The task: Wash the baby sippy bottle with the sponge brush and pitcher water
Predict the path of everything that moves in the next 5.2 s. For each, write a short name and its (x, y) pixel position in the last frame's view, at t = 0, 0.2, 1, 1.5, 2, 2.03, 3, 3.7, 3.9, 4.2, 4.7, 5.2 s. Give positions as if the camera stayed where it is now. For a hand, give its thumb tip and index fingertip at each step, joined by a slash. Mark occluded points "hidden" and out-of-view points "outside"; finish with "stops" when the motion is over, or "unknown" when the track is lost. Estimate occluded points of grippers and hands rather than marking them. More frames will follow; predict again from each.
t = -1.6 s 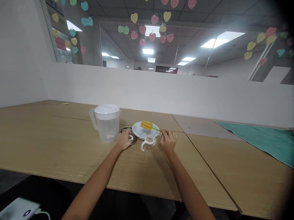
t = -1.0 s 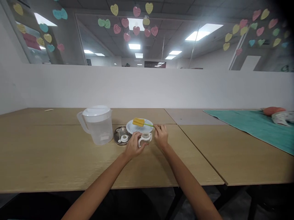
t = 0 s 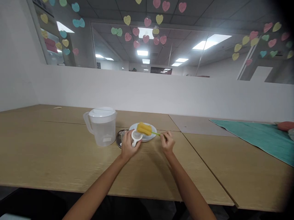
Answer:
yellow sponge brush with green handle: (148, 130) (144, 132) (143, 134) (162, 130) (160, 137) (159, 137) hidden hidden hidden (157, 142) stops
clear sippy bottle with white handles: (134, 138) (129, 134) (130, 134) (125, 131) (143, 145) stops
clear silicone nipple with straw: hidden hidden hidden hidden hidden hidden hidden hidden hidden (126, 131) (136, 130) (137, 133)
thin wire straw brush: hidden hidden hidden (144, 131) (144, 131) (144, 131) (144, 131) (144, 129) (145, 128) (145, 127) (142, 109) (137, 119)
left hand: (140, 140)/(135, 131) (134, 136)/(130, 127) (130, 136)/(134, 128) (130, 131)/(126, 124) (145, 151)/(144, 139) (146, 151)/(144, 139) (122, 140)/(123, 138) (123, 138)/(122, 137) (120, 136)/(120, 135) (123, 132)/(125, 131) (137, 130)/(139, 130) (138, 134)/(139, 134)
right hand: (162, 134)/(160, 136) (157, 134)/(158, 136) (155, 136)/(157, 135) (172, 133)/(172, 135) (166, 141)/(165, 141) (164, 141)/(164, 142) (158, 142)/(150, 139) (146, 135)/(143, 135) (145, 135)/(144, 136) (150, 126)/(145, 126) (145, 117)/(143, 116) (139, 126)/(135, 127)

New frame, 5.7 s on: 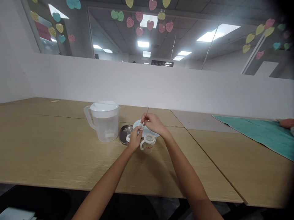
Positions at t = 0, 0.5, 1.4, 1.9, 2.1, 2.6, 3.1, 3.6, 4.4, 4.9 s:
thin wire straw brush: (146, 115) (147, 116) (145, 122) (144, 126) hidden hidden hidden hidden hidden hidden
left hand: (142, 129)/(143, 129) (142, 129)/(143, 129) (143, 131)/(144, 131) (144, 132)/(145, 134) (143, 132)/(145, 136) (142, 130)/(143, 133) (143, 131)/(144, 134) (143, 129)/(145, 131) (143, 129)/(144, 133) (143, 131)/(143, 135)
right hand: (147, 122)/(143, 123) (148, 123)/(143, 123) (143, 115)/(141, 117) (142, 113)/(143, 121) (139, 119)/(140, 126) (136, 119)/(139, 127) (138, 122)/(140, 128) (140, 122)/(145, 125) stops

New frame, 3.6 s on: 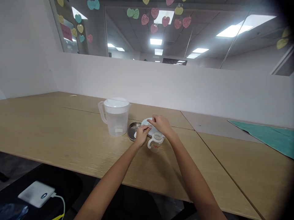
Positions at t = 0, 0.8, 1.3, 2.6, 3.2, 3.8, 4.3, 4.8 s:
white screw collar ring: (136, 135) (136, 135) (136, 135) (136, 135) (136, 135) (136, 135) (140, 127) (143, 120)
clear silicone nipple with straw: hidden hidden hidden (149, 130) (154, 124) (159, 119) (154, 124) hidden
thin wire straw brush: hidden hidden hidden (160, 126) (155, 127) (151, 130) hidden hidden
left hand: (151, 127)/(153, 128) (151, 127)/(151, 130) (151, 128)/(151, 132) (152, 128)/(153, 129) (149, 128)/(150, 124) (135, 127)/(136, 124) (138, 131)/(139, 128) (143, 125)/(142, 121)
right hand: (149, 120)/(153, 123) (148, 120)/(152, 124) (150, 120)/(152, 124) (169, 122)/(171, 126) (157, 127)/(156, 128) (158, 115)/(156, 118) (154, 128)/(153, 128) (151, 134)/(147, 117)

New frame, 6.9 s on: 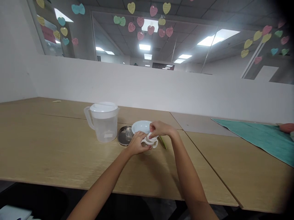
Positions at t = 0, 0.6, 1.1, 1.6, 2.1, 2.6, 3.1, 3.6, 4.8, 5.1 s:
clear dome bottle cap: (129, 134) (129, 134) (129, 134) (129, 134) (129, 134) (130, 132) (130, 125) (148, 133) stops
left hand: (151, 147)/(150, 139) (151, 146)/(150, 134) (151, 146)/(149, 136) (151, 147)/(147, 128) (144, 138)/(141, 124) (131, 136)/(131, 129) (133, 128)/(128, 125) (147, 138)/(149, 130) stops
right hand: (150, 138)/(152, 132) (149, 135)/(148, 133) (147, 135)/(146, 127) (145, 139)/(145, 130) (147, 132)/(151, 129) (150, 140)/(153, 133) (147, 140)/(151, 133) (147, 139)/(153, 131) (147, 140)/(150, 129) (146, 140)/(150, 129)

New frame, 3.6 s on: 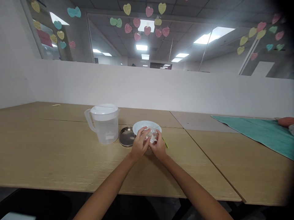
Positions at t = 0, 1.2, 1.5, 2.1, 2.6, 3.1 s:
clear dome bottle cap: (149, 133) (149, 135) (149, 135) (150, 134) (151, 134) (165, 127)
left hand: (149, 138)/(150, 129) (149, 139)/(149, 131) (149, 139)/(149, 131) (152, 143)/(143, 127) (154, 147)/(151, 135) (154, 147)/(151, 134)
right hand: (148, 139)/(154, 130) (148, 140)/(151, 129) (148, 140)/(151, 129) (149, 139)/(151, 129) (151, 136)/(151, 128) (161, 133)/(165, 126)

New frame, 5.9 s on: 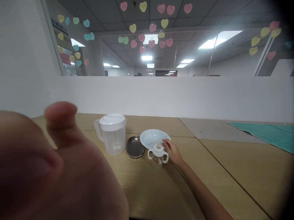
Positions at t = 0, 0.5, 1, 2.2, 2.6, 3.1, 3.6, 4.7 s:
white screw collar ring: (158, 149) (158, 149) (158, 149) (159, 149) (159, 148) (159, 148) (165, 140) (165, 141)
clear silicone nipple with straw: (158, 145) (158, 145) (158, 145) (158, 145) (159, 144) (158, 142) (166, 136) (167, 138)
right hand: (166, 143)/(163, 141) (166, 143)/(163, 142) (165, 143)/(163, 142) (156, 150)/(158, 140) (156, 150)/(160, 139) (167, 142)/(165, 137) (164, 144)/(164, 136) (161, 143)/(165, 139)

